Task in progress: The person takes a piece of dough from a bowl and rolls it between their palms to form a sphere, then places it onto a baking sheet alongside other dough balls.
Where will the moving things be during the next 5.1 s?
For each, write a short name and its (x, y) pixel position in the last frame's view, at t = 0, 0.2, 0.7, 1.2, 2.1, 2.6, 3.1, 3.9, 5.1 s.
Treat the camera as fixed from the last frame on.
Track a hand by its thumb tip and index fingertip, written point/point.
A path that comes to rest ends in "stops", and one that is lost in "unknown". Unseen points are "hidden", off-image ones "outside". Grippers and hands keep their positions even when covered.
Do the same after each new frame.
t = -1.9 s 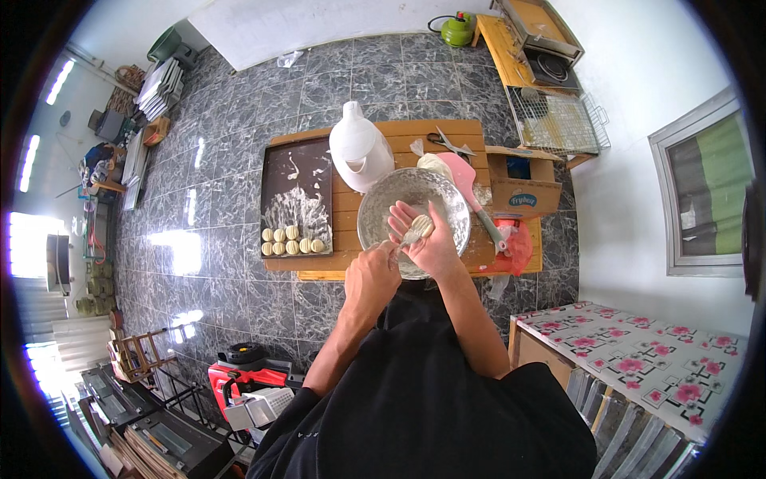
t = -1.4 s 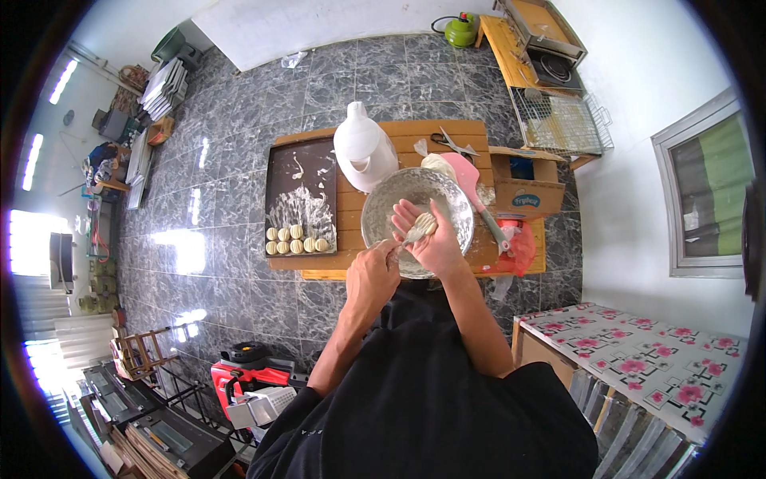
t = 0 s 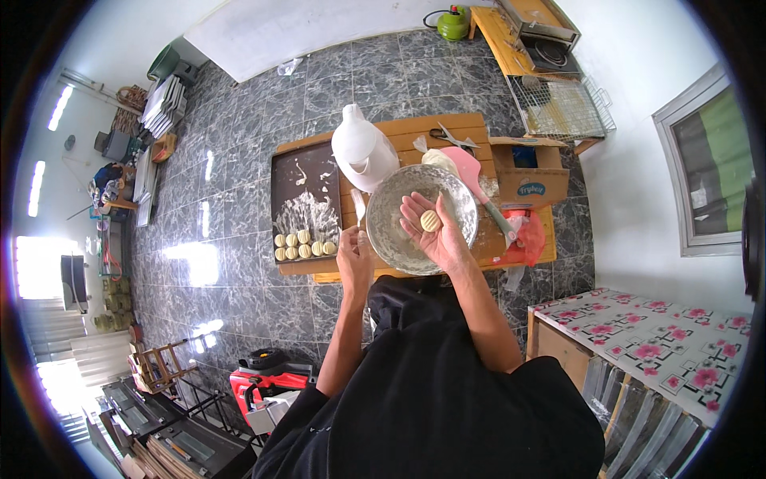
metal fork: (358, 220) (356, 237) hidden hidden (368, 245) stops
ridged dough ball: (431, 220) (428, 222) (402, 228) (353, 239) (308, 227) (317, 233) stops
left hand: (362, 235)/(360, 232) (360, 248)/(356, 242) (381, 245)/(377, 243) (349, 233)/(349, 218) (329, 229)/(326, 224) (333, 233)/(332, 229) (324, 225)/(327, 224) (432, 248)/(429, 221) (425, 238)/(428, 225)
right hand: (444, 197)/(414, 196) (441, 199)/(411, 197) (415, 209)/(393, 205) (381, 213)/(353, 224) (358, 233)/(345, 239) (371, 236)/(357, 238) (387, 242)/(374, 241) (448, 212)/(447, 208) (439, 236)/(428, 212)

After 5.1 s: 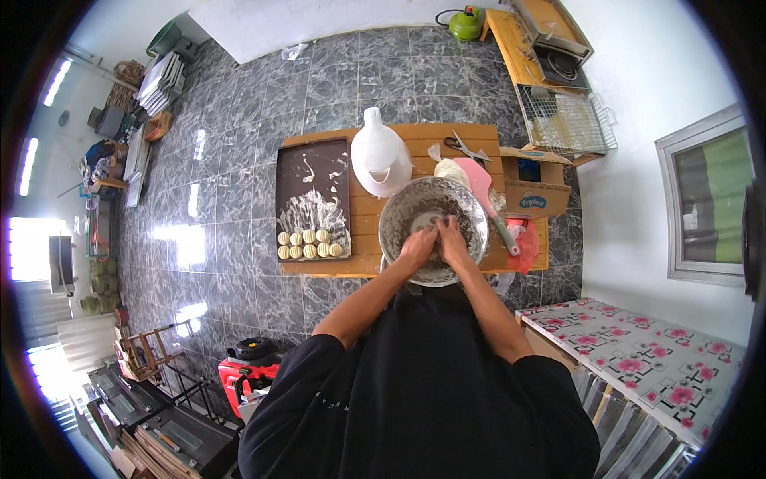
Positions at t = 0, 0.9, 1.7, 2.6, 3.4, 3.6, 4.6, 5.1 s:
small piece of dough: hidden (436, 225) (421, 223) (412, 234) (421, 235) (422, 234) (422, 227) (431, 231)
left hand: (429, 243)/(433, 231) (439, 230)/(441, 225) (424, 219)/(428, 230) (417, 230)/(422, 235) (419, 229)/(416, 234) (418, 228)/(417, 233) (422, 227)/(424, 225) (429, 227)/(428, 226)
right hand: (443, 243)/(435, 218) (437, 235)/(436, 219) (433, 237)/(434, 222) (425, 244)/(431, 221) (433, 232)/(432, 230) (434, 233)/(435, 230) (446, 227)/(441, 224) (446, 229)/(444, 226)

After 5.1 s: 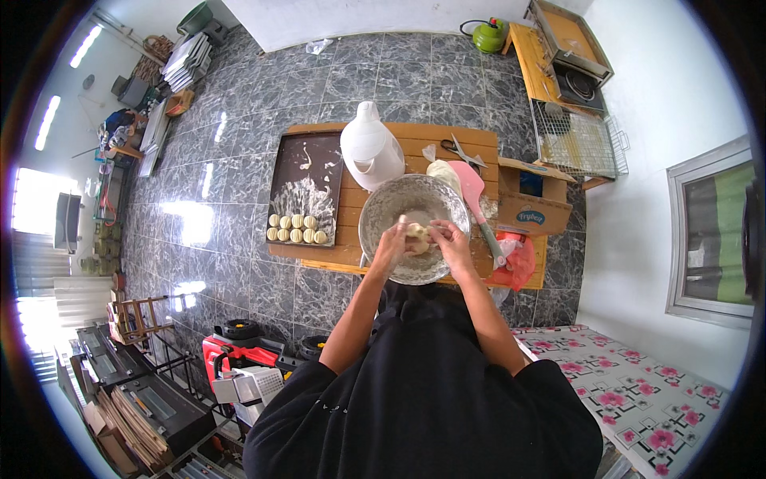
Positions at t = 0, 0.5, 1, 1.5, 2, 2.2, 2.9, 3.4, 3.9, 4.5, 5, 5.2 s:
small piece of dough: (415, 230) (416, 236) (416, 235) (398, 231) (382, 236) (385, 230) (416, 231) (424, 228) (419, 233) (411, 222) (415, 227) (416, 231)
left hand: (414, 225)/(414, 226) (416, 238)/(416, 228) (417, 234)/(419, 230) (398, 228)/(405, 223) (382, 227)/(388, 222) (386, 224)/(398, 230) (416, 233)/(412, 225) (425, 232)/(418, 221) (413, 229)/(417, 228) (406, 222)/(406, 217) (411, 230)/(412, 220) (410, 226)/(410, 225)
right hand: (430, 229)/(429, 227) (423, 232)/(423, 232) (425, 233)/(425, 231) (420, 238)/(419, 235) (420, 231)/(425, 223) (429, 222)/(431, 219) (425, 231)/(422, 228) (430, 223)/(426, 224) (428, 224)/(420, 227) (417, 222)/(414, 225) (424, 226)/(414, 230) (426, 227)/(419, 227)

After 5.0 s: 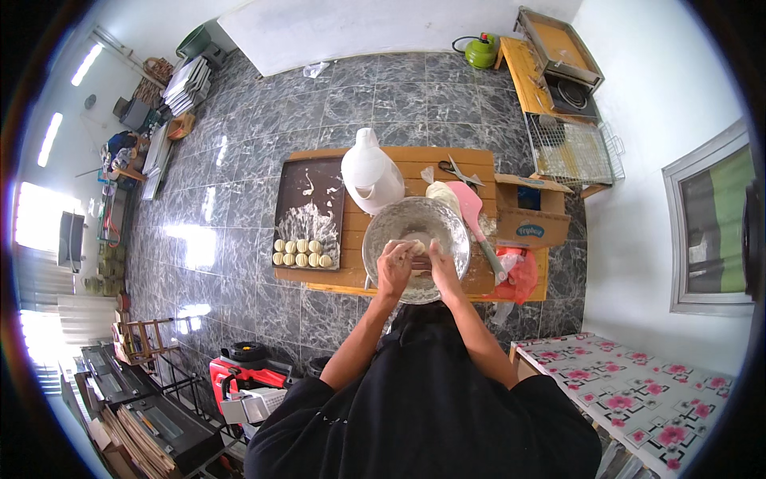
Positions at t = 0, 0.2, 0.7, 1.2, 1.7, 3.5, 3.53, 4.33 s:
small piece of dough: (416, 248) (417, 251) (431, 255) (427, 244) (425, 249) stops
left hand: (413, 251)/(414, 242) (412, 248)/(412, 246) (424, 255)/(435, 245) (421, 243)/(422, 238) (419, 250)/(417, 244) (424, 254)/(423, 247) stops
right hand: (425, 247)/(416, 251) (427, 248)/(421, 248) (433, 244)/(427, 248) (435, 241)/(432, 244) (426, 250)/(424, 242) (430, 253)/(429, 249) stops

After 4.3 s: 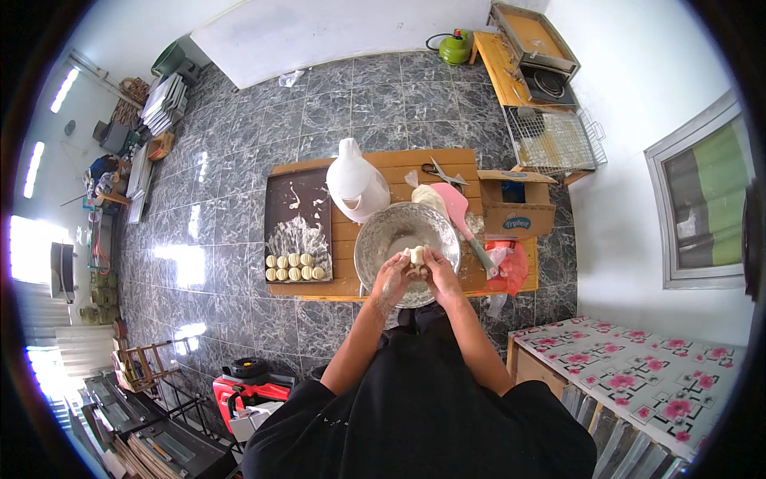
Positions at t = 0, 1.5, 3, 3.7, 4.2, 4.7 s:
left hand: (405, 251)/(416, 249) (405, 256)/(416, 259) (395, 235)/(422, 237) (403, 241)/(418, 248) (411, 246)/(402, 222) (401, 245)/(394, 229)
right hand: (426, 249)/(418, 252) (411, 266)/(413, 257) (402, 257)/(394, 243) (424, 249)/(433, 231) (434, 240)/(414, 238) (446, 235)/(427, 252)

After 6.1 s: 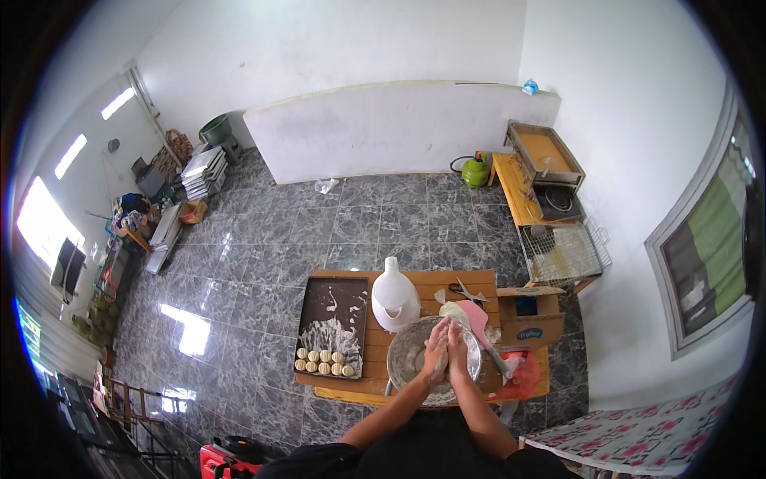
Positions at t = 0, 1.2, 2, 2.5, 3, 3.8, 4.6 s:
left hand: (445, 332)/(444, 318) (433, 336)/(448, 336) (435, 332)/(446, 332) (435, 340)/(446, 352) (433, 341)/(442, 359) (441, 345)/(446, 342) (469, 371)/(471, 348)
right hand: (454, 324)/(443, 329) (445, 335)/(440, 330) (461, 337)/(439, 339) (464, 340)/(441, 342) (456, 344)/(427, 348) (449, 343)/(421, 342) (457, 342)/(422, 334)

